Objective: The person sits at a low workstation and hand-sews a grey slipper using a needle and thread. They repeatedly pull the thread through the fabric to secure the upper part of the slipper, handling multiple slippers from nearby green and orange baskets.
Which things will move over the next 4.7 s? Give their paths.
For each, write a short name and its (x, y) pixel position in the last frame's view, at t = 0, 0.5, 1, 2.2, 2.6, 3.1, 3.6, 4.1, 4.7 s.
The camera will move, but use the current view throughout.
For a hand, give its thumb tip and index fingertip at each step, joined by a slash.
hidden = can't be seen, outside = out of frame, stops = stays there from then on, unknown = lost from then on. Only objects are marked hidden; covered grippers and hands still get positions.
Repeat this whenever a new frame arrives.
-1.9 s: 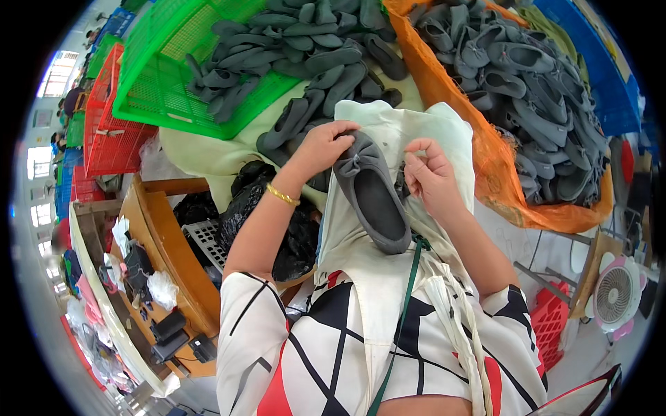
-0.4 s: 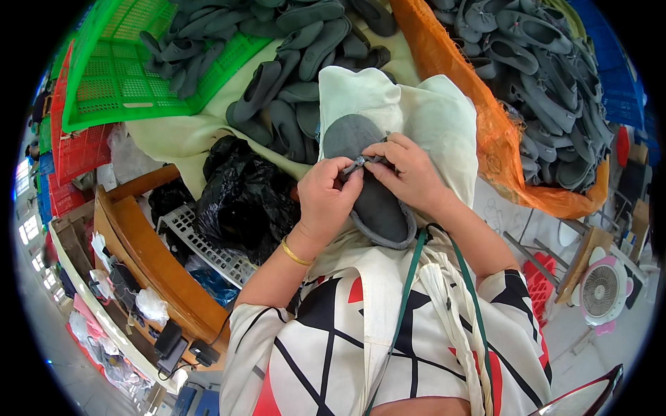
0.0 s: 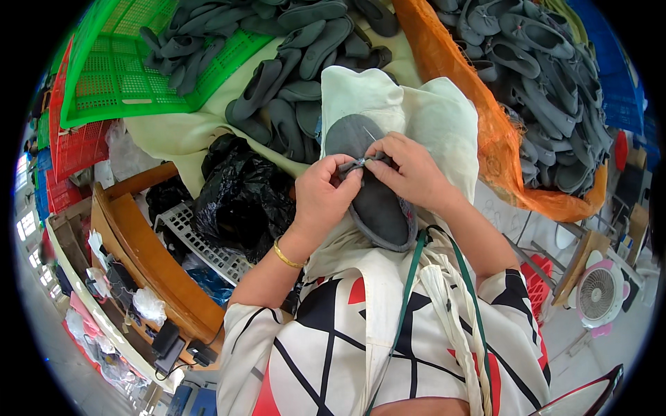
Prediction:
grey slipper with bow: (370, 185) (369, 187) (370, 183) (373, 181) (377, 185) (374, 167) (375, 185) stops
sewing needle: (369, 136) (363, 160) (361, 150) (353, 143) (357, 148) (362, 154) (366, 161) (364, 160) (355, 155)
left hand: (358, 173)/(356, 168) (357, 175)/(353, 169) (351, 149)/(352, 155) (349, 140)/(344, 140) (351, 149)/(355, 139) (364, 144)/(344, 140) (354, 147)/(345, 150) (355, 147)/(348, 150) (354, 144)/(352, 147)
right hand: (374, 167)/(373, 155) (374, 169)/(372, 158) (389, 165)/(404, 162) (389, 179)/(403, 188) (410, 192)/(411, 187) (358, 235)/(355, 220) (381, 171)/(380, 170) (378, 170)/(377, 167) (372, 162)/(373, 156)

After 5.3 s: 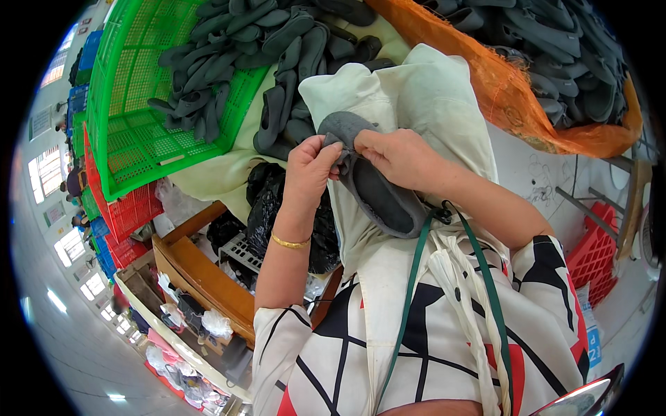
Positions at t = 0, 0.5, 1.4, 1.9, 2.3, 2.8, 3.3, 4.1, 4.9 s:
grey slipper with bow: (374, 177) (373, 177) (370, 179) (373, 179) (375, 181) (374, 178) (374, 176) (391, 209) (402, 218)
sewing needle: (349, 152) (346, 151) (349, 148) (342, 137) (344, 123) (346, 103) (378, 135) (422, 186) (426, 191)
left hand: (338, 143)/(341, 146) (338, 143)/(341, 148) (336, 142)/(345, 145) (341, 142)/(345, 146) (344, 143)/(344, 149) (347, 142)/(344, 151) (351, 159)/(347, 139) (392, 172)/(405, 158) (414, 189)/(406, 188)
right hand: (369, 153)/(366, 148) (367, 153)/(366, 149) (362, 148)/(364, 143) (352, 137)/(357, 135) (341, 133)/(346, 129) (350, 95)/(351, 113) (366, 122)/(370, 114) (427, 189)/(440, 190) (436, 192)/(438, 190)

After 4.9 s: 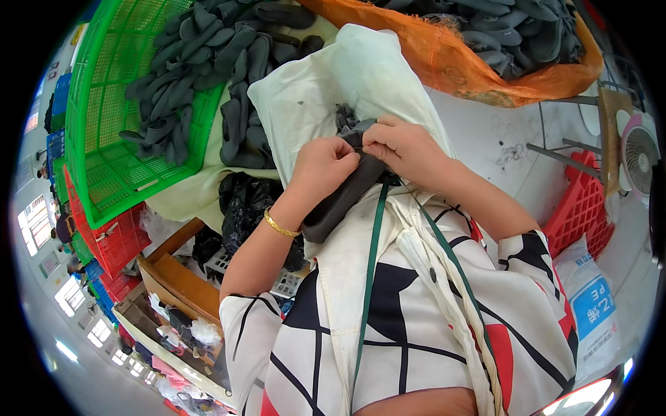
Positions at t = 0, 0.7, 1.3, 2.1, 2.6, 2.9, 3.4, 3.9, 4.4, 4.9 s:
sewing needle: (361, 152) hidden hidden hidden hidden hidden (383, 145) (380, 183) (381, 184) (374, 171)
metal thread snips: (390, 179) (390, 179) (390, 179) (390, 179) (390, 179) (390, 179) (390, 179) (390, 179) (402, 180) (421, 143)
left hand: (355, 157)/(349, 159) (343, 149)/(341, 146) (353, 154)/(352, 154) (346, 157)/(341, 160) (360, 156)/(353, 140) (357, 153)/(353, 144) (355, 151)/(351, 139) (374, 189)/(368, 189) (374, 193)/(366, 193) (366, 181)/(357, 185)
right hand: (370, 151)/(373, 149) (371, 146)/(367, 144) (355, 152)/(350, 148) (369, 129)/(369, 131) (369, 131)/(369, 133) (371, 130)/(372, 133) (394, 134)/(390, 139) (384, 169)/(400, 162) (415, 184)/(413, 171) (420, 171)/(414, 175)

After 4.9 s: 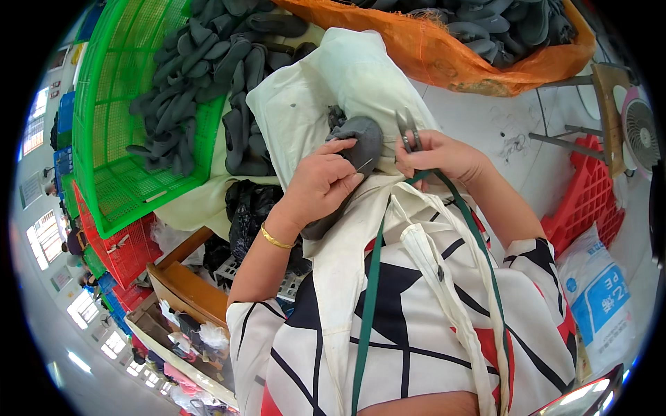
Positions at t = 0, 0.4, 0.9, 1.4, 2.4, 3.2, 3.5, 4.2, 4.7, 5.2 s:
grey slipper with bow: (346, 172) (346, 172) (344, 173) (341, 174) (343, 163) (310, 177) (296, 156) hidden hidden hidden
sewing needle: (364, 165) (351, 158) (351, 159) (338, 156) (342, 147) hidden hidden (290, 153) hidden hidden
metal thread snips: (408, 133) (372, 148) (374, 150) (388, 160) (377, 154) stops
left hand: (357, 177)/(349, 181) (351, 173)/(344, 180) (349, 174)/(349, 183) (336, 163)/(339, 171) (343, 156)/(347, 155) (339, 182)/(328, 190) (329, 168)/(317, 170) (309, 134)/(309, 129) (316, 105)/(321, 111) (297, 129)/(313, 136)
right hand: (409, 161)/(404, 166) (371, 157)/(389, 148) (366, 157)/(387, 150) (370, 164)/(379, 153) (365, 153)/(363, 147) (334, 155)/(337, 141) (343, 149)/(355, 149) outside (334, 54)/(318, 76) (306, 88)/(295, 105)

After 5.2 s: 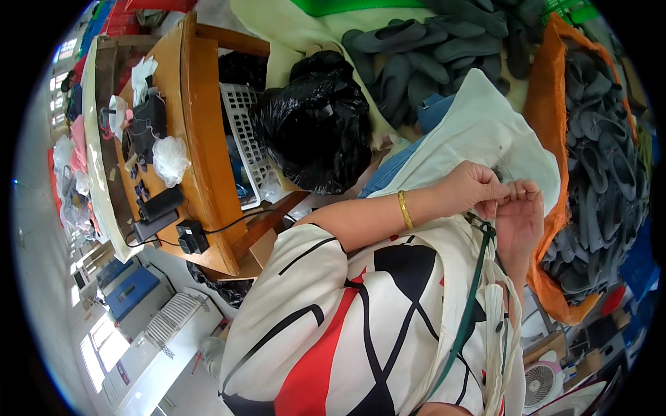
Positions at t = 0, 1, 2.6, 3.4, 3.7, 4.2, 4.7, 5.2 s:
sewing needle: hidden hidden (535, 173) (534, 158) (543, 172) (555, 152) (540, 157) (535, 175)
length of grey thread: hidden hidden (509, 150) (527, 149) (535, 173) (540, 142) (528, 132) (530, 142)
left hand: (506, 188)/(499, 200) (348, 145)/(340, 144) (534, 165)/(516, 182) (513, 140)/(513, 137) (524, 165)/(523, 173) (515, 127)/(509, 144) (499, 88)/(505, 104) (528, 170)/(525, 170)
right hand: (542, 197)/(528, 188) (501, 178)/(494, 177) (491, 167)/(496, 140) (545, 161)/(540, 162) (557, 165)/(550, 165) (557, 155)/(552, 157) (542, 161)/(535, 158) (546, 179)/(537, 175)

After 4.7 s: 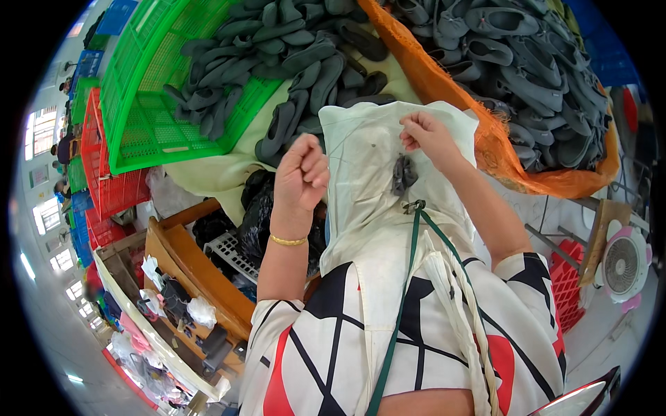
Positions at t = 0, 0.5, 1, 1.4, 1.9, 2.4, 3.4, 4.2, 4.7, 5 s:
sewing needle: (403, 121) (390, 149) (386, 151) (384, 151) (387, 151) (387, 159) (374, 162) (368, 171) (365, 174) (373, 165)
length of grey thread: (359, 128) (364, 134) (363, 130) (362, 131) (362, 133) (362, 134) (358, 142) (348, 139) stops
left hand: (299, 140)/(310, 146) (385, 151)/(388, 151) (390, 161)/(394, 159) (391, 164)/(394, 161) (381, 153)/(385, 152) (376, 155)/(377, 155) (361, 163)/(369, 174) (369, 181)/(363, 167) (347, 158)/(351, 159) (356, 158)/(359, 161)
right hand: (404, 122)/(402, 125) (400, 142)/(394, 146) (394, 146)/(391, 150) (394, 148)/(393, 152) (397, 148)/(392, 150) (394, 150)/(393, 156) (381, 164)/(383, 170) (373, 176)/(375, 174) (375, 178)/(377, 179) (379, 171)/(379, 165)

